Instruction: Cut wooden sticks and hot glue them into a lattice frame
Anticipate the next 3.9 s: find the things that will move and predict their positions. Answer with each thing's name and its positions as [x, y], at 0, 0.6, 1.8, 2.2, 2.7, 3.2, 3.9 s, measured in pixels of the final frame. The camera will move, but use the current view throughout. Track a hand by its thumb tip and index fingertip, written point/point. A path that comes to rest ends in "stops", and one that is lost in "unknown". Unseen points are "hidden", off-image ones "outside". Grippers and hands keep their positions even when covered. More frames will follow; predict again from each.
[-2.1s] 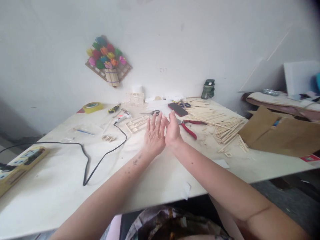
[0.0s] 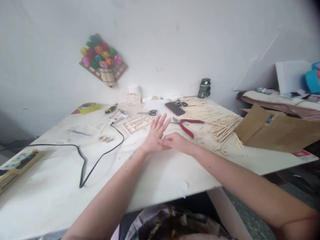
small white paper square: hidden hidden [214, 160] [212, 162] [217, 158] [252, 155] [250, 158]
left hand: [173, 145]/[170, 119] [176, 148]/[175, 120] [176, 138]/[181, 129] unknown
right hand: [159, 140]/[164, 147] [162, 148]/[165, 151] [216, 161]/[208, 158] [218, 160]/[212, 159] [215, 154]/[219, 156] [249, 147]/[251, 152] [168, 117]/[168, 123]

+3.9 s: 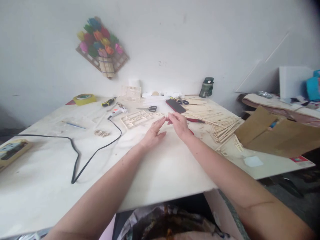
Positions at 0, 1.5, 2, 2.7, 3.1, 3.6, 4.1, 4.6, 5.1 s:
left hand: [165, 133]/[168, 118] [163, 135]/[165, 116] [165, 137]/[167, 117] [164, 139]/[167, 120] [159, 137]/[168, 120] [155, 133]/[163, 118] unknown
right hand: [169, 114]/[169, 120] [157, 131]/[156, 135] [157, 134]/[155, 135] [160, 134]/[156, 134] [161, 134]/[158, 136] [167, 127]/[164, 120] [155, 137]/[151, 131] [161, 130]/[157, 122] [159, 134]/[153, 131]

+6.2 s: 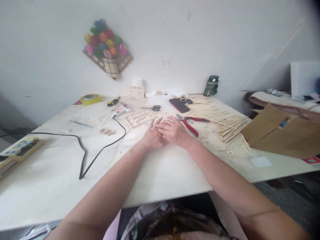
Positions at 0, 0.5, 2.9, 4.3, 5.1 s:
left hand: [165, 140]/[169, 125] [165, 138]/[168, 125] [159, 132]/[162, 118] [154, 128]/[152, 118] [151, 121]/[151, 114]
right hand: [161, 133]/[157, 132] [162, 134]/[157, 130] [170, 145]/[164, 146] [157, 127]/[156, 128] [157, 128]/[156, 125]

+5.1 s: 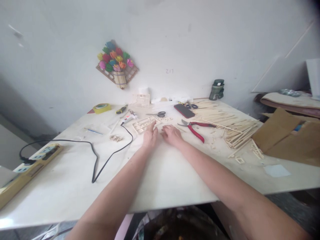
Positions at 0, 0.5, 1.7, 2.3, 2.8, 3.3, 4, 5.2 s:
wooden stick lattice frame: [145, 125] [145, 125] [148, 123] [151, 123] [151, 125] [151, 123] [152, 121] [148, 112]
left hand: [156, 128]/[156, 121] [132, 120]/[131, 117] unknown
right hand: [162, 134]/[161, 131] [164, 131]/[161, 128] [165, 124]/[163, 125] [167, 127]/[166, 127] [167, 128]/[166, 129] [169, 123]/[167, 116] [155, 122]/[156, 117] [167, 125]/[163, 123]

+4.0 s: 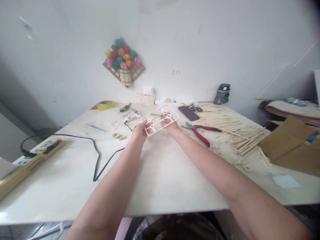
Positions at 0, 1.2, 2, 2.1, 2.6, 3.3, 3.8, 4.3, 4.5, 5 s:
wooden stick lattice frame: [158, 121] [156, 112] [159, 118] [160, 118] [161, 118] [166, 119] [173, 115] [166, 119] [164, 116] [126, 94]
left hand: [147, 121]/[147, 121] [143, 117]/[143, 117] [147, 120]/[147, 120] [147, 121]/[147, 120] [148, 121]/[148, 121] [153, 122]/[153, 123] [155, 125]/[155, 120] [154, 121]/[158, 123] [155, 122]/[157, 123] [121, 107]/[126, 108]
right hand: [160, 122]/[161, 117] [172, 126]/[167, 124] [164, 159]/[165, 161] [169, 149]/[177, 155] [164, 138]/[163, 132] [169, 126]/[168, 127] [179, 121]/[177, 123] [175, 120]/[172, 122] [173, 115]/[171, 120] [153, 121]/[152, 124]

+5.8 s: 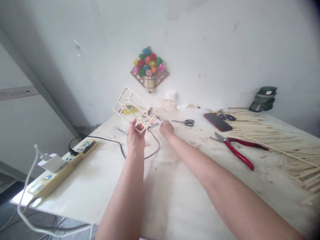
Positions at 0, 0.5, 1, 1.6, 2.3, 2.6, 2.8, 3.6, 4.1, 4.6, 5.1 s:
wooden stick lattice frame: [134, 110] [134, 112] [136, 108] [157, 105] [187, 118] [191, 121] [193, 124] [194, 128] [189, 126] stops
white corded hot glue gun: [155, 121] hidden hidden [201, 110] [229, 126] [228, 127] [224, 129] [222, 130] [228, 128] [221, 133] [215, 135]
left hand: [131, 120]/[135, 120] [131, 122]/[135, 121] [133, 121]/[137, 118] [152, 116]/[156, 115] [178, 127]/[179, 125] [182, 129]/[183, 128] [184, 130]/[185, 129] [188, 136]/[188, 138] [184, 134]/[183, 135] [182, 134]/[181, 136] [181, 134]/[180, 138]

